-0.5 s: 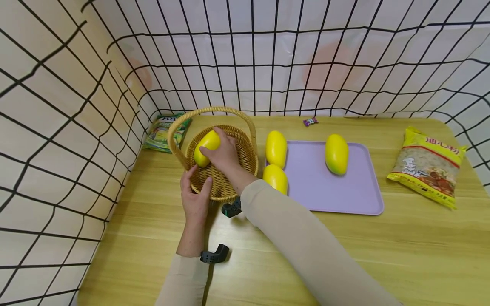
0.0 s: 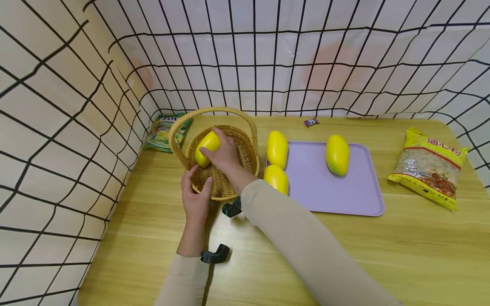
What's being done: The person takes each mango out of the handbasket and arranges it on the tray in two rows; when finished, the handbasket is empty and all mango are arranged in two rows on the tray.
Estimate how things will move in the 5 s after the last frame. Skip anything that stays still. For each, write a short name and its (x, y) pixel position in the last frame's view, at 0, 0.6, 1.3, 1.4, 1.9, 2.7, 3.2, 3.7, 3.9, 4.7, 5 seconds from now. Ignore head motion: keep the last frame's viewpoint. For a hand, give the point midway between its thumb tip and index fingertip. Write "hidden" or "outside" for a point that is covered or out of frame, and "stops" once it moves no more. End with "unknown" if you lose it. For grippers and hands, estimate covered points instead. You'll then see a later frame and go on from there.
yellow mango: (207, 148) (207, 148) (207, 148) (208, 149) (211, 143) (226, 154) (269, 174) (312, 183) (324, 188) (335, 191) (337, 190)
right hand: (211, 138) (212, 137) (212, 138) (212, 138) (211, 133) (223, 148) (265, 171) (312, 175) (324, 177) (339, 179) (339, 178)

